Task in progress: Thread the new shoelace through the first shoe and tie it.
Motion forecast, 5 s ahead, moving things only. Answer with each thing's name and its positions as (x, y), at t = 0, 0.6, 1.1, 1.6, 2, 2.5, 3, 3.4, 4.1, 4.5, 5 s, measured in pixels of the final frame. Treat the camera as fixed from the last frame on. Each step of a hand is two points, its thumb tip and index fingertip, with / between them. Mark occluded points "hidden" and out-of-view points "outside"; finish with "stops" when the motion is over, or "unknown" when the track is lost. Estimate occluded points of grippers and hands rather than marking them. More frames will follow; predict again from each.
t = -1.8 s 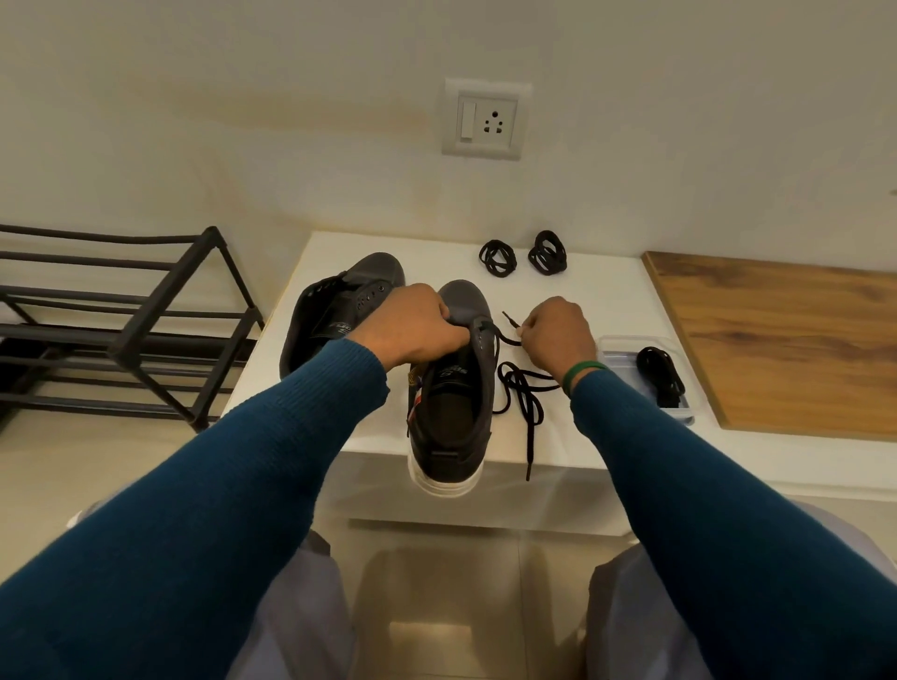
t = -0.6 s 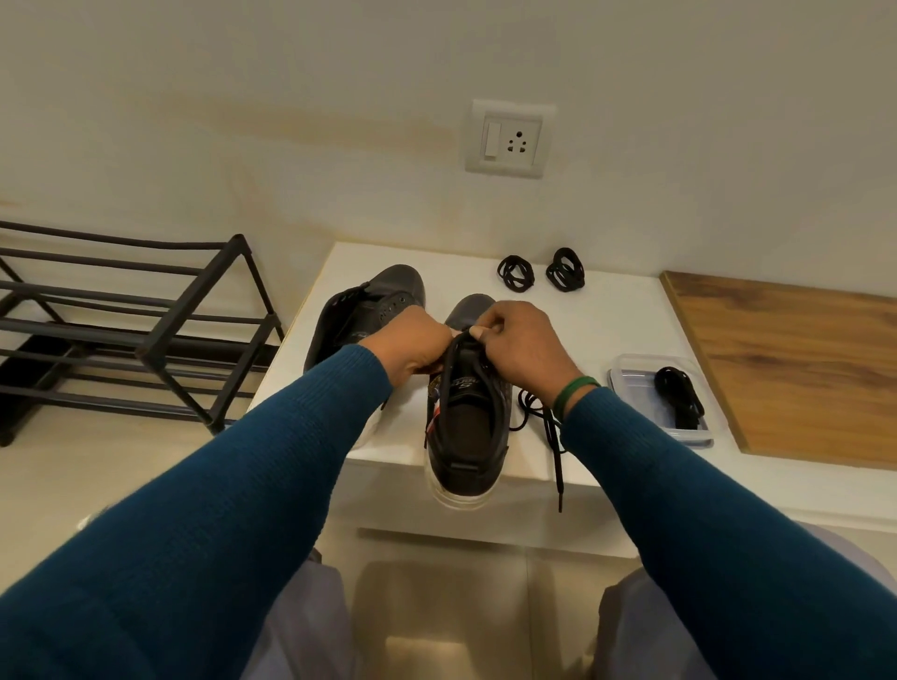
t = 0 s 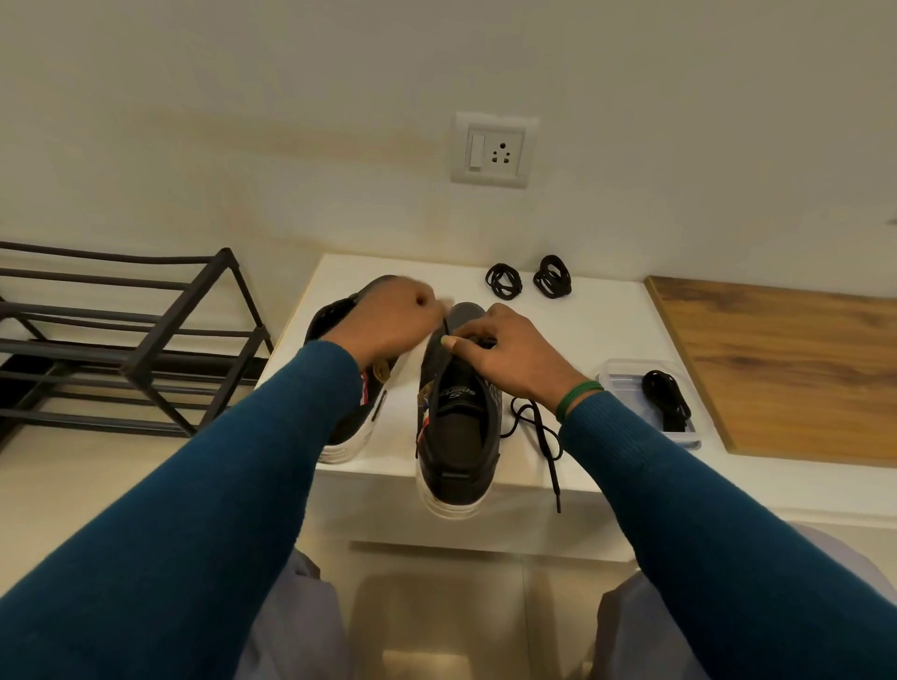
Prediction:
black shoelace: (533, 419) (529, 420) (529, 421) (529, 419) (531, 420) (439, 340) (460, 355) (535, 424) stops
left hand: (442, 287)/(430, 317) (433, 249)/(422, 286) (451, 315)/(424, 339) (409, 289)/(425, 302) (381, 264)/(419, 242) (448, 241)/(468, 230) (408, 251)/(431, 251) (468, 337)/(478, 339) (479, 351)/(487, 334) (482, 360)/(487, 333) (479, 359)/(488, 338)
right hand: (444, 336)/(448, 340) (456, 345)/(453, 342) (462, 351)/(451, 344) (507, 289)/(499, 304) (472, 299)/(467, 295) (439, 276)/(433, 277) (484, 343)/(492, 352) (487, 363)/(489, 379) (509, 373)/(495, 369) stops

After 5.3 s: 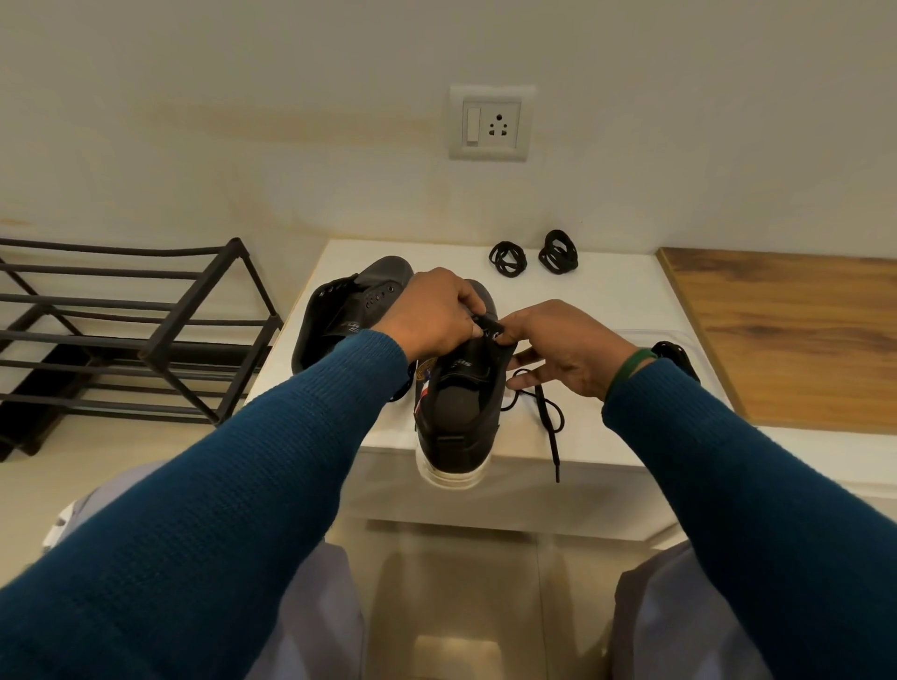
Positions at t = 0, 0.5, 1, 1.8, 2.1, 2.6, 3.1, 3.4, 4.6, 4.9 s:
black shoelace: (537, 397) (537, 396) (532, 382) (532, 349) (508, 311) (541, 395) (524, 354) (515, 379) (511, 373) (513, 395)
left hand: (475, 329)/(485, 312) (469, 320)/(489, 316) (470, 331)/(492, 316) (470, 336)/(489, 322) (471, 339)/(485, 322) (475, 342)/(489, 323) (477, 342)/(488, 323) (477, 339)/(487, 321) (431, 337)/(443, 342) (426, 340)/(439, 345)
right hand: (503, 341)/(491, 343) (496, 318)/(489, 335) (544, 275)/(530, 274) (559, 242)/(557, 257) (543, 224)/(533, 228) (531, 375)/(530, 393) (528, 329)/(531, 348) (514, 358)/(526, 366) (481, 302)/(470, 296) (455, 321)/(454, 329)

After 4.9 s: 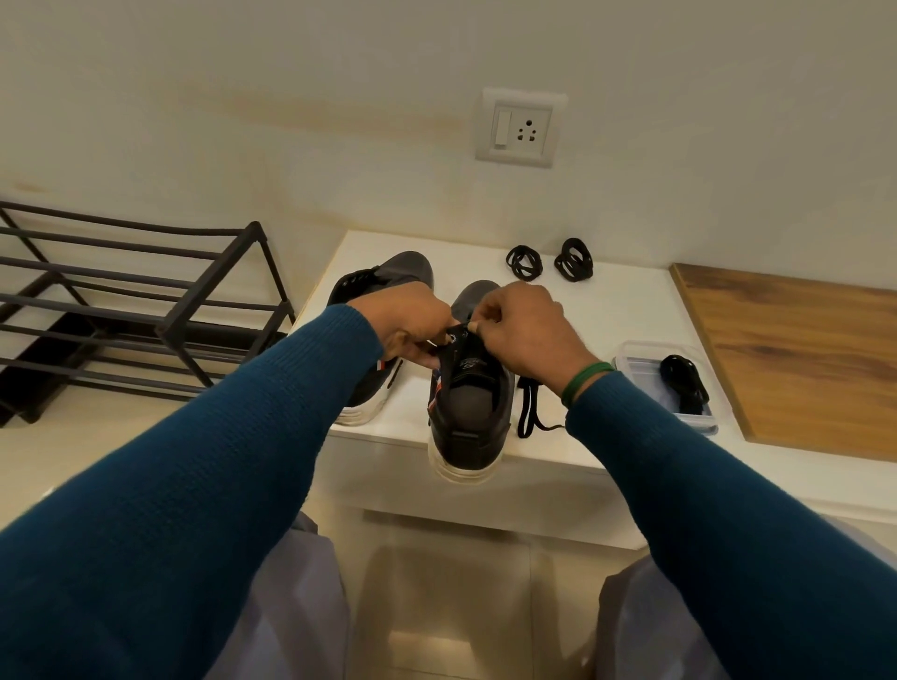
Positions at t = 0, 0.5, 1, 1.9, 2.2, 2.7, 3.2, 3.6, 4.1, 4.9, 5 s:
dark grey sneaker with white sole: (472, 383) (472, 382) (471, 383) (442, 368) (441, 369) (456, 390) (459, 392) (483, 382) stops
black shoelace: (528, 397) (528, 400) (461, 324) (514, 395) (518, 403) (462, 320) (523, 408) (449, 291) (439, 334) (478, 327) (466, 331)
left hand: (447, 336)/(458, 342) (446, 326)/(457, 333) (428, 258)/(441, 264) (449, 299)/(431, 319) (443, 310)/(431, 331) (439, 227)/(442, 269) (455, 342)/(442, 335) (388, 180)/(389, 196) (461, 314)/(433, 323) (437, 269)/(443, 286) (455, 266)/(447, 297)
right hand: (477, 319)/(475, 328) (476, 326)/(475, 330) (469, 319)/(457, 317) (473, 304)/(462, 293) (437, 331)/(442, 326) (440, 337)/(466, 346) (452, 355)/(462, 345) (475, 349)/(470, 331) (475, 347)/(469, 327) (510, 317)/(517, 323) (495, 351)/(504, 348)

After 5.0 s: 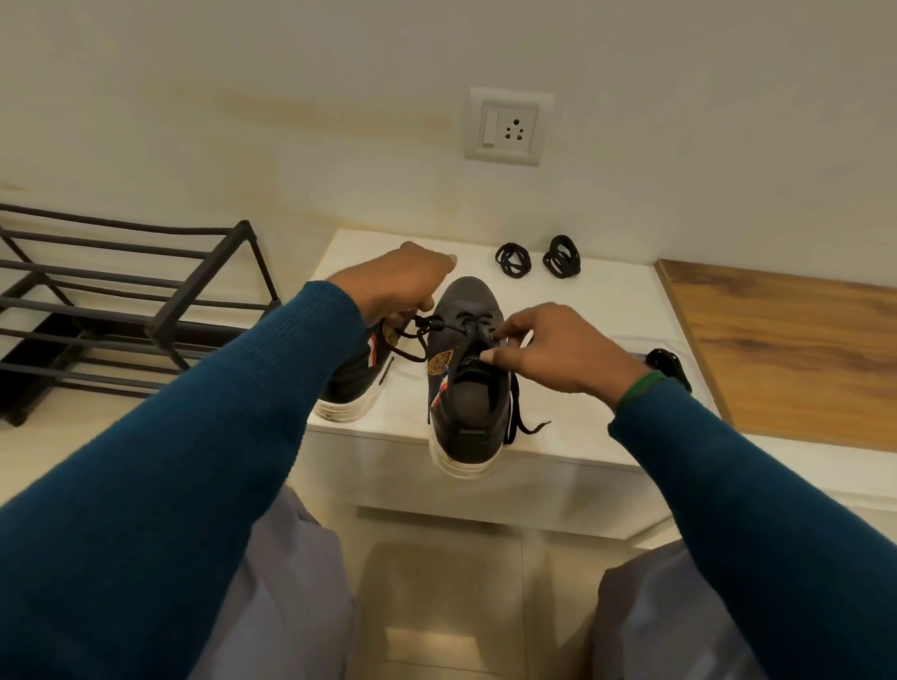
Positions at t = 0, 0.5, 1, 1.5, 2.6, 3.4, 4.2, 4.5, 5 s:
black shoelace: (455, 327) (452, 328) (446, 333) (467, 328) (457, 336) (518, 416) (518, 403) (515, 326) (541, 290)
left hand: (443, 263)/(436, 294) (436, 293)/(443, 301) (440, 291)/(448, 300) (446, 305)/(466, 300) (474, 306)/(482, 302) (492, 327)/(498, 316) (488, 331)/(496, 313) (491, 346)/(503, 324) (485, 345)/(493, 324)
right hand: (484, 347)/(493, 343) (489, 348)/(489, 363) (510, 342)/(491, 344) (514, 347)/(512, 346) (513, 348)/(495, 344) (513, 347)/(495, 338) (501, 338)/(495, 339) (586, 282)/(579, 269) (637, 199)/(637, 202)

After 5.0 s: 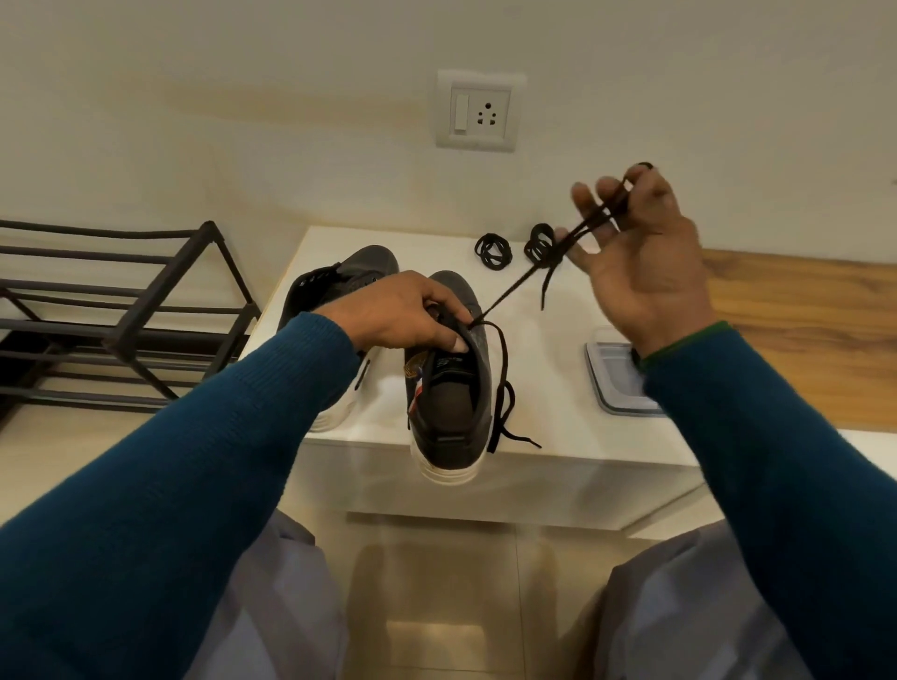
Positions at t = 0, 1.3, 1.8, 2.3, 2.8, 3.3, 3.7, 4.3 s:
dark grey sneaker with white sole: (450, 379) (444, 380) (436, 376) stops
black shoelace: (519, 285) (517, 352) (502, 370) (506, 359) (500, 372) (498, 404) (501, 399) (490, 394)
left hand: (463, 344)/(471, 321) (444, 359)/(438, 321) (439, 354)/(427, 332) (422, 344)/(423, 335) (417, 342)/(422, 332) (407, 338)/(418, 338) (413, 326)/(421, 343) (419, 293)/(401, 313)
right hand: (615, 183)/(614, 186) (512, 338)/(510, 360) (529, 366)/(545, 362) (553, 270)/(546, 258) (480, 251)/(480, 253) (438, 322)/(439, 336) (423, 327)/(424, 314) (412, 322)/(420, 326)

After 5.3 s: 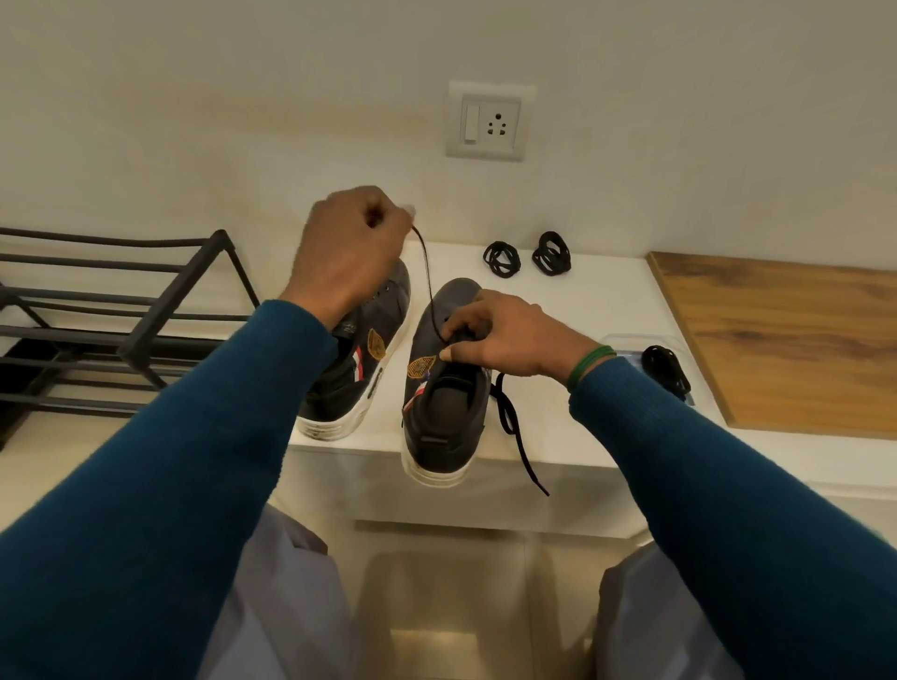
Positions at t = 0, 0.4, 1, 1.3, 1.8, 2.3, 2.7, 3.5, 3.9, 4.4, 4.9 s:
black shoelace: (437, 325) (448, 332) (497, 330) (494, 328) (502, 361) (514, 409) (513, 403) (515, 408) (516, 403) (516, 404) (516, 394)
left hand: (400, 208)/(397, 235) (405, 237)/(418, 266) (441, 311)/(444, 321) (429, 288)/(449, 305) (444, 328)/(453, 331) (448, 332)/(462, 329) (451, 330)/(453, 340) (451, 328)/(458, 329) (451, 330)/(458, 332) stops
right hand: (440, 351)/(440, 338) (461, 361)/(457, 311) (527, 312)/(523, 321) (518, 314)/(519, 321) (514, 368)/(502, 355) (475, 335)/(465, 333) (481, 344)/(462, 327) (497, 317)/(489, 327) (488, 322)/(473, 326) stops

